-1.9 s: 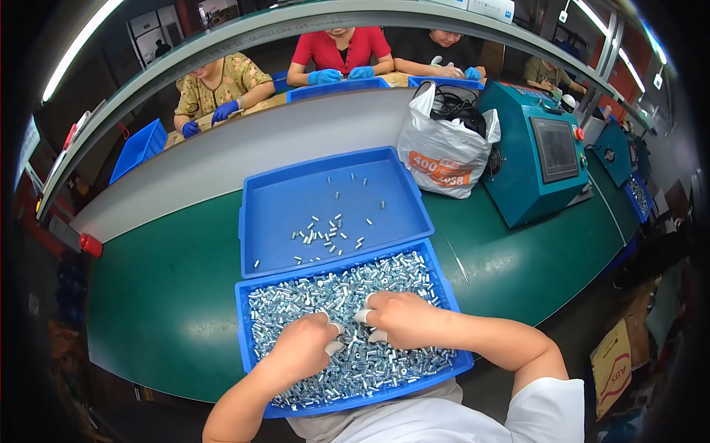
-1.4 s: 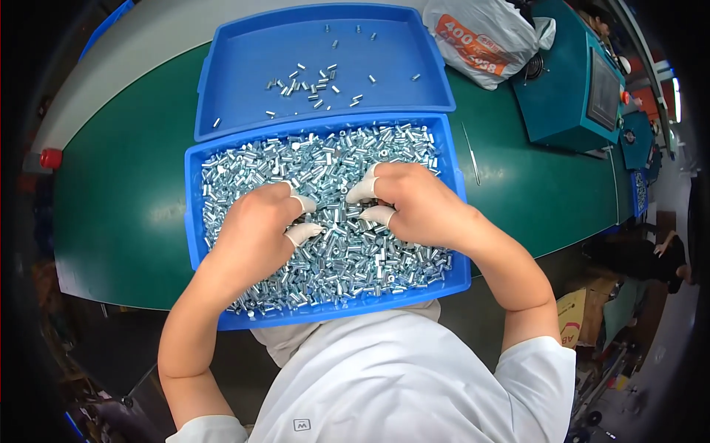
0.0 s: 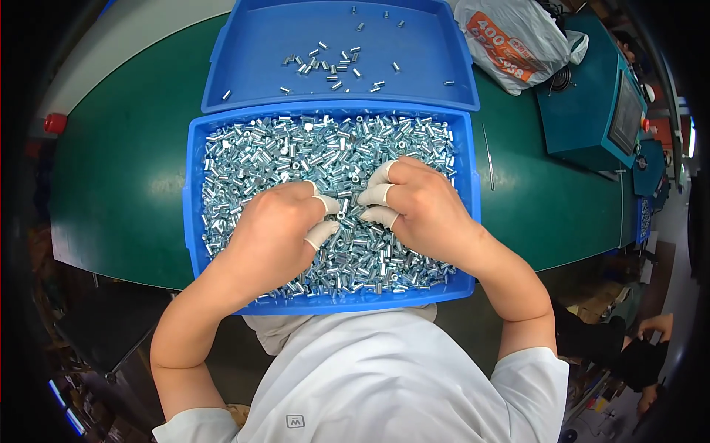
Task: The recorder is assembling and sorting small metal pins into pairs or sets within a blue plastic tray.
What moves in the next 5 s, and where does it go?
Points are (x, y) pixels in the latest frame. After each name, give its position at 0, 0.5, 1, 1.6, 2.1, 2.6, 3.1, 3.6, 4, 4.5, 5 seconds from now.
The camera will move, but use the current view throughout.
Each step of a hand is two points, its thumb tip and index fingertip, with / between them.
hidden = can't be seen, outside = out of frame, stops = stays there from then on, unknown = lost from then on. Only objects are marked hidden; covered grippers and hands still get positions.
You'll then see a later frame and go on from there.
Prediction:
small bunch of silver metal pins: hidden hidden (334, 210) (333, 204) (335, 193) (337, 197) (333, 197) (339, 181) (335, 176) (349, 209) (364, 232)
left hand: (324, 226)/(326, 214) (306, 222)/(312, 210) (324, 224)/(329, 211) (320, 211)/(322, 198) (325, 204)/(326, 188) (327, 204)/(332, 191) (331, 209)/(332, 189) (336, 191)/(334, 171) (334, 189)/(332, 169) (336, 218)/(336, 197) (347, 235)/(348, 213)
right hand: (372, 213)/(368, 199) (369, 215)/(365, 202) (353, 219)/(357, 211) (355, 213)/(353, 204) (351, 203)/(351, 193) (352, 199)/(351, 189) (343, 208)/(340, 196) (350, 187)/(341, 173) (345, 184)/(337, 170) (357, 219)/(350, 199) (366, 241)/(367, 223)

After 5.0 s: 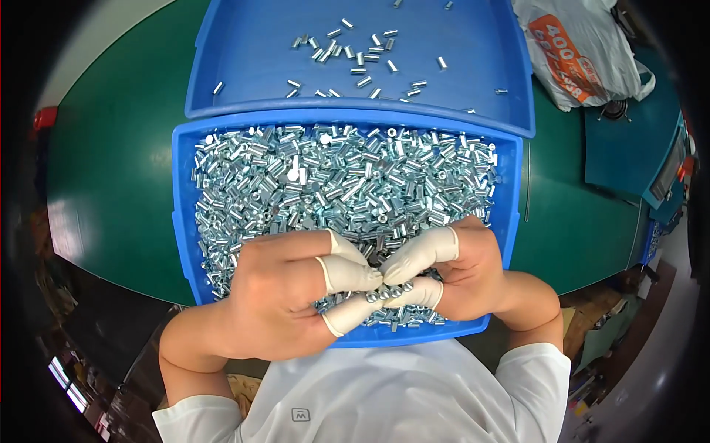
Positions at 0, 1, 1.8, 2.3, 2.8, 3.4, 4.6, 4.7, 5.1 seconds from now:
small bunch of silver metal pins: (389, 292) (396, 307) (391, 303) (378, 251) hidden hidden hidden hidden hidden
left hand: (370, 293)/(374, 276) (371, 308)/(374, 289) (372, 303)/(373, 286) (368, 258)/(366, 239) (313, 62)/(315, 37) (313, 277)/(321, 235) (327, 397)/(328, 254) (335, 401)/(339, 266) (281, 284)/(270, 222)
right hand: (390, 299)/(393, 279) (394, 315)/(399, 293) (392, 315)/(395, 290) (383, 254)/(386, 230) (461, 79)/(465, 52) (392, 272)/(392, 251) (386, 279)/(374, 235) (382, 285)/(368, 239) (397, 282)/(390, 253)

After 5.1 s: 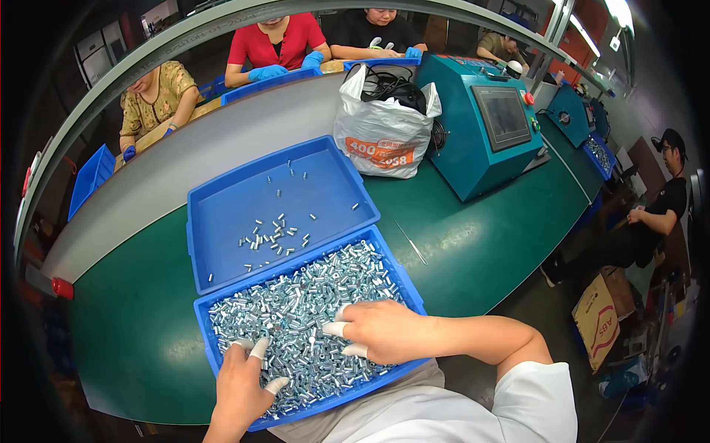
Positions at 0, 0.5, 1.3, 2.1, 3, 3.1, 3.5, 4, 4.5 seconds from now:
left hand: (284, 379)/(261, 338) (281, 374)/(270, 343) (290, 360)/(283, 341) (284, 351)/(278, 333) (287, 355)/(287, 342) (287, 356)/(286, 344) (282, 355)/(279, 344) (278, 357)/(283, 349) (267, 362)/(276, 355)
right hand: (348, 347)/(333, 331) (345, 339)/(326, 324) (342, 330)/(328, 321) (335, 320)/(321, 309) (324, 319)/(316, 307) (325, 319)/(319, 307) (333, 312)/(325, 300) stops

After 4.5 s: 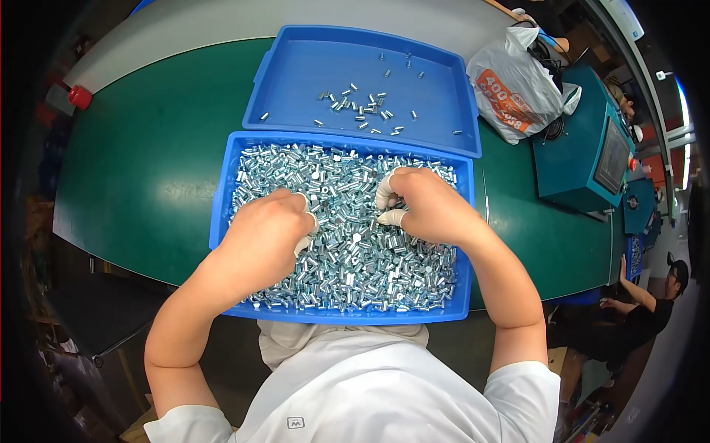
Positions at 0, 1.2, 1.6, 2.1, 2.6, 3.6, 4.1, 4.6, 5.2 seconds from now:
small bunch of silver metal pins: hidden (370, 214) (368, 232) (377, 247) (377, 246) (375, 250) (376, 253) (372, 254) (375, 171)
left hand: (283, 239)/(298, 236) (361, 225)/(366, 206) (356, 245)/(357, 223) (363, 253)/(367, 227) (363, 254)/(369, 227) (363, 261)/(368, 234) (366, 264)/(368, 238) (364, 264)/(368, 237) (369, 181)/(368, 169)
right hand: (385, 219)/(385, 201) (376, 221)/(373, 207) (369, 240)/(370, 225) (378, 255)/(379, 239) (378, 257)/(380, 238) (380, 253)/(377, 239) (380, 257)/(379, 241) (379, 260)/(378, 242) (378, 184)/(379, 171)

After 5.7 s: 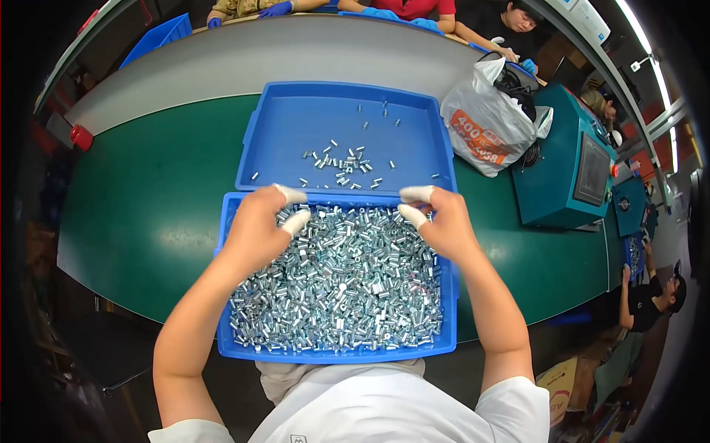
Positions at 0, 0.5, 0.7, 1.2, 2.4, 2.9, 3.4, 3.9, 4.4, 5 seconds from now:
left hand: (303, 216)/(302, 197) (295, 276)/(304, 252) (292, 265)/(302, 250) (297, 267)/(296, 258) (275, 262)/(275, 254) (277, 263)/(272, 258) (274, 257)/(267, 255) (284, 261)/(282, 254) (277, 259)/(274, 254) (306, 262)/(304, 254)
right hand: (403, 208)/(403, 191) (361, 254)/(355, 240) (359, 254)/(355, 244) (354, 246)/(348, 233) (352, 250)/(348, 241) (362, 230)/(357, 218) (365, 241)/(351, 239) (364, 239)/(357, 236) (360, 239)/(353, 234) (349, 244)/(339, 230)

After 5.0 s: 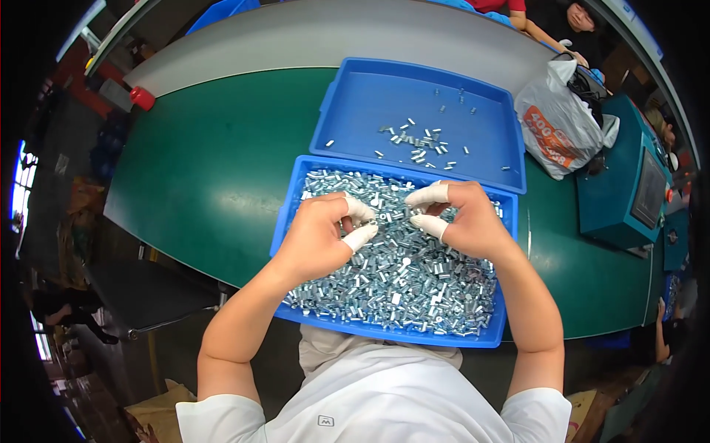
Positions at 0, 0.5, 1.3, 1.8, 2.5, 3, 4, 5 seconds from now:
small bunch of silver metal pins: hidden (421, 234) (417, 264) (418, 273) (419, 277) (422, 282) (425, 289) (422, 289)
left hand: (372, 230)/(371, 222) (412, 243)/(418, 229) (404, 274)/(410, 261) (402, 284)/(410, 267) (406, 281)/(413, 266) (407, 285)/(414, 269) (409, 296)/(417, 276) (412, 299)/(418, 273)
right hand: (417, 218)/(409, 202) (427, 247)/(427, 225) (421, 271)/(419, 255) (421, 279)/(420, 263) (420, 288)/(425, 269) (421, 293)/(426, 274) stops

